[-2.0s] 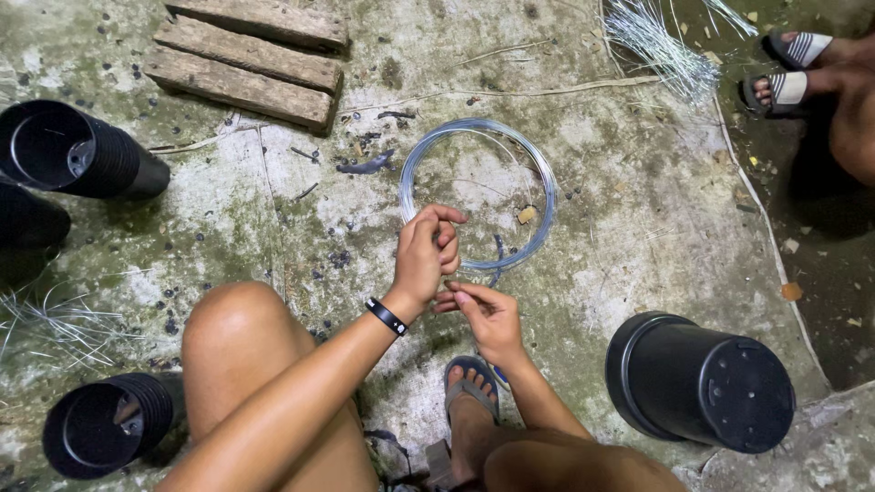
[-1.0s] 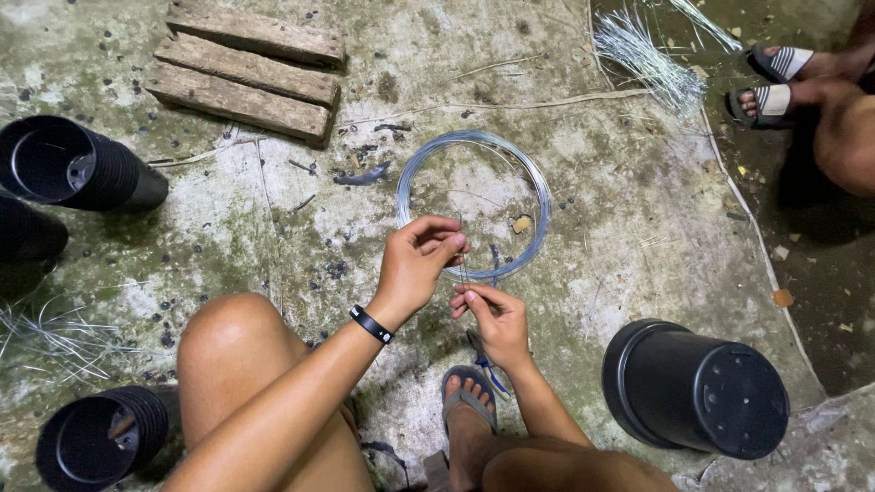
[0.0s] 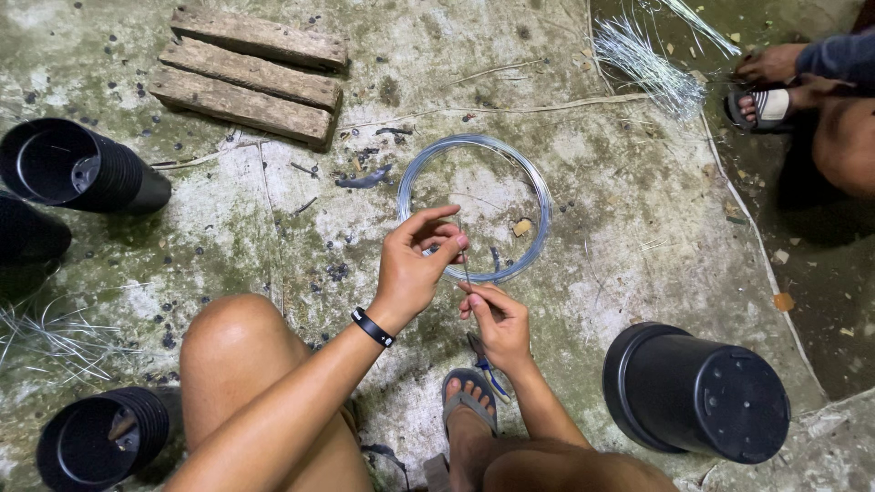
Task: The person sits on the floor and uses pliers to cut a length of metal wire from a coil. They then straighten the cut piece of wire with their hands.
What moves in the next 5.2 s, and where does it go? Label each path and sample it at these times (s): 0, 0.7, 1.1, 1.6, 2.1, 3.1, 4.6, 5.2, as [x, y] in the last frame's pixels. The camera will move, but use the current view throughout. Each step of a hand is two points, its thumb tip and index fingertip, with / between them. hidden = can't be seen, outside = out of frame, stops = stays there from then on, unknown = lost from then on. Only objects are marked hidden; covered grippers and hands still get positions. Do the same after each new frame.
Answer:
thin silver wire piece: [465, 262] [471, 264] [473, 264] [463, 255] [482, 271] [478, 305] [487, 305] [481, 287]
left hand: [462, 242]/[458, 212] [471, 249]/[470, 221] [472, 251]/[471, 225] [447, 232]/[446, 209] [445, 242]/[444, 237] [477, 322]/[468, 322] [481, 312]/[479, 318] [492, 288]/[490, 292]
right hand: [472, 298]/[461, 285] [477, 298]/[463, 295] [479, 298]/[464, 295] [488, 290]/[479, 282] [518, 284]/[514, 282] [493, 324]/[485, 319] [510, 285]/[505, 279] [477, 308]/[471, 304]

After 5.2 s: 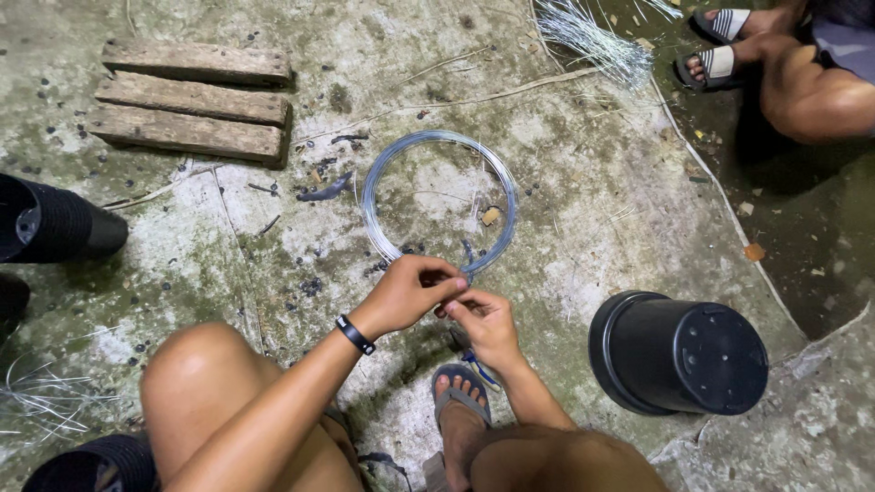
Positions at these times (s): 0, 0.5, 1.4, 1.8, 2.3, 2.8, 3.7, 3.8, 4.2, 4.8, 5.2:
thin silver wire piece: [451, 284] [430, 233] [409, 229] [415, 235] [417, 234] [421, 224] [422, 245] [423, 243] [434, 248] stops
blue-handled pliers: [474, 361] [474, 361] [474, 361] [474, 361] [474, 361] [474, 361] [458, 358] [460, 361] [445, 309] [283, 325] [280, 330]
left hand: [460, 284]/[460, 288] [430, 224]/[437, 233] [406, 178]/[420, 189] [418, 182]/[428, 190] [423, 190]/[430, 202] [420, 226]/[426, 242] [415, 264]/[418, 279] [416, 264]/[420, 281] [423, 273]/[423, 284] stops
right hand: [451, 305]/[445, 302] [433, 323]/[429, 319] [412, 331]/[412, 328] [410, 328]/[409, 326] [408, 333]/[408, 330] [466, 350]/[483, 320] [479, 370]/[495, 351] [481, 370]/[495, 352] [491, 313]/[494, 309] [472, 302]/[479, 293] [471, 298]/[479, 289]

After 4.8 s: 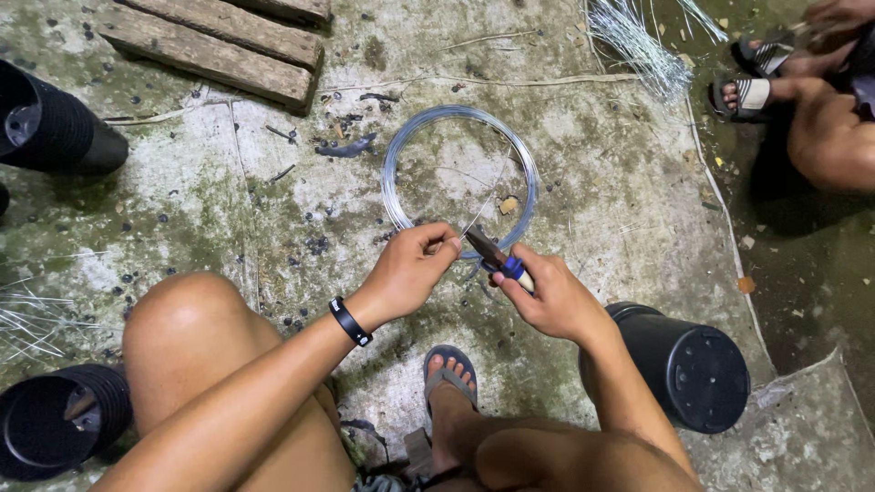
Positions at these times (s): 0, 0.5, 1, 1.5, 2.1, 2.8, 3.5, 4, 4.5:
blue-handled pliers: [505, 262] [496, 263] [488, 256] [488, 254] [486, 253] [487, 252] [487, 249] [486, 253] [487, 258]
right hand: [496, 280]/[503, 273] [497, 276]/[506, 268] [488, 272]/[507, 265] [487, 270]/[505, 262] [484, 269]/[504, 262] [482, 266]/[502, 259] [482, 268]/[481, 239] [478, 269]/[482, 261] [466, 267]/[478, 263]

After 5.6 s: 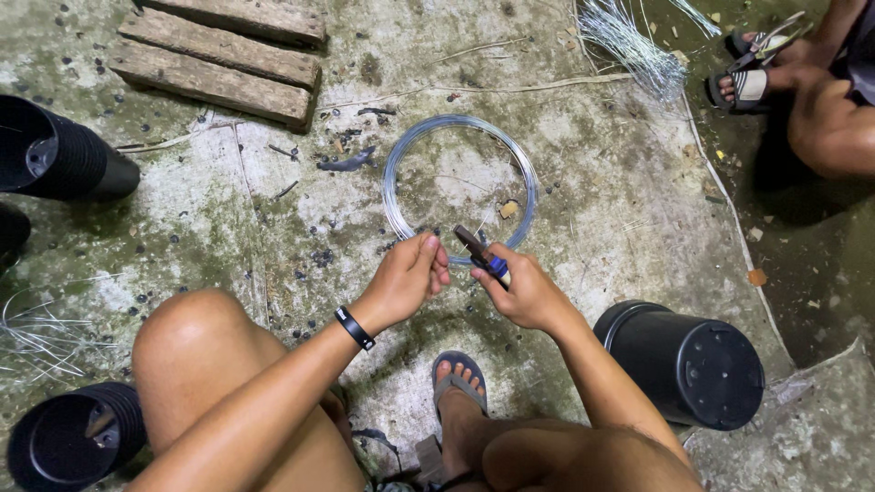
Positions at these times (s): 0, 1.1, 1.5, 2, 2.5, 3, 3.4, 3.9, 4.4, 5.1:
thin silver wire piece: [440, 235] [464, 225] [462, 227] [457, 227] [454, 226] [437, 208] [433, 204] [434, 194] [443, 204] [476, 223]
blue-handled pliers: [491, 262] [471, 274] [468, 272] [471, 272] [471, 277] [476, 311] [477, 328] [478, 353] stops
left hand: [432, 240]/[441, 267] [455, 241]/[451, 250] [454, 242]/[448, 257] [453, 238]/[446, 252] [453, 238]/[449, 255] [437, 217]/[439, 233] [433, 212]/[435, 225] [426, 215]/[424, 229] [437, 220]/[436, 234] [465, 243]/[466, 254]
right hand: [474, 273]/[486, 271] [462, 286]/[472, 276] [463, 287]/[470, 278] [479, 289]/[467, 249] [484, 293]/[471, 246] [481, 326]/[480, 308] [441, 328]/[439, 307] [456, 344]/[446, 333] [568, 299]/[561, 294] [533, 244]/[521, 232]

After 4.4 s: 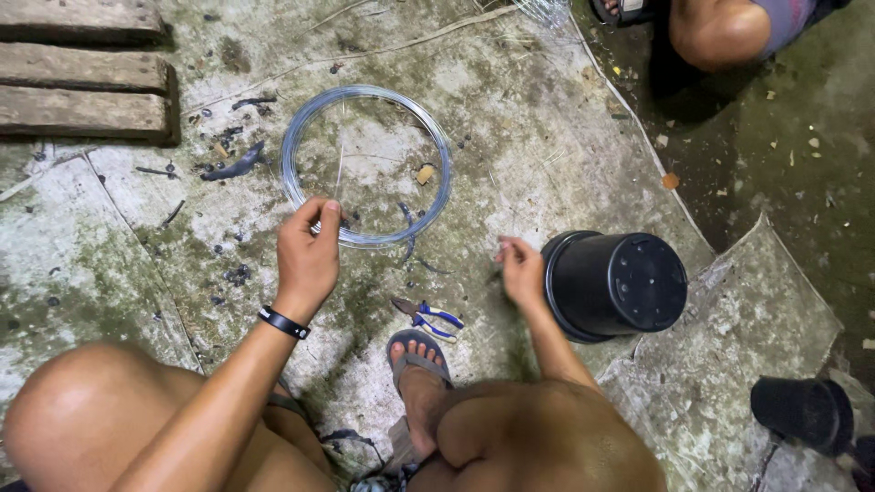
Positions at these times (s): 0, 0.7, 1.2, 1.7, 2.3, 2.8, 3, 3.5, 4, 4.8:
thin silver wire piece: [338, 184] [380, 195] [369, 214] [324, 206] [342, 207] [350, 217] [347, 215] [335, 197] [327, 203] [306, 193]
left hand: [334, 203]/[341, 217] [373, 220]/[380, 230] [343, 205]/[364, 223] [279, 173]/[312, 188] [325, 192]/[340, 194] [357, 215]/[358, 212] [350, 208]/[352, 206] [335, 194]/[340, 193] [306, 166]/[313, 167] [252, 117]/[261, 121]
right hand: [505, 245]/[499, 241] [451, 201]/[438, 191] [394, 217]/[383, 215] [351, 284]/[344, 277] [364, 266]/[358, 267] [366, 259]/[358, 255] [360, 268]/[351, 260] [354, 288]/[347, 278] [360, 290]/[349, 288] [363, 296]/[355, 297]

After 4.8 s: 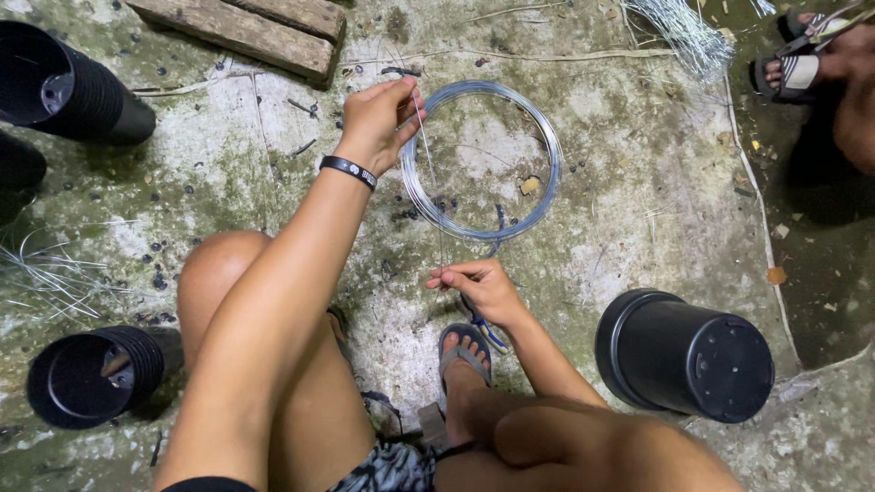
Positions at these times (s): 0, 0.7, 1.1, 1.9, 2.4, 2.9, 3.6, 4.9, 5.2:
thin silver wire piece: [429, 164] [424, 163] [473, 195] [489, 184] stops
left hand: [408, 80]/[413, 86] [393, 66]/[404, 78] [473, 199]/[473, 193] [484, 216]/[480, 207] [485, 210]/[485, 204] [485, 208]/[483, 203] [489, 213]/[490, 200] [492, 212]/[490, 205] [490, 206]/[490, 199]
right hand: [445, 276]/[435, 274] [450, 274]/[439, 274] [474, 248]/[463, 244] [473, 243]/[460, 242] [469, 245]/[455, 245] [470, 248]/[459, 241] [489, 251]/[484, 244] [489, 258]/[489, 238] [490, 254]/[491, 237]

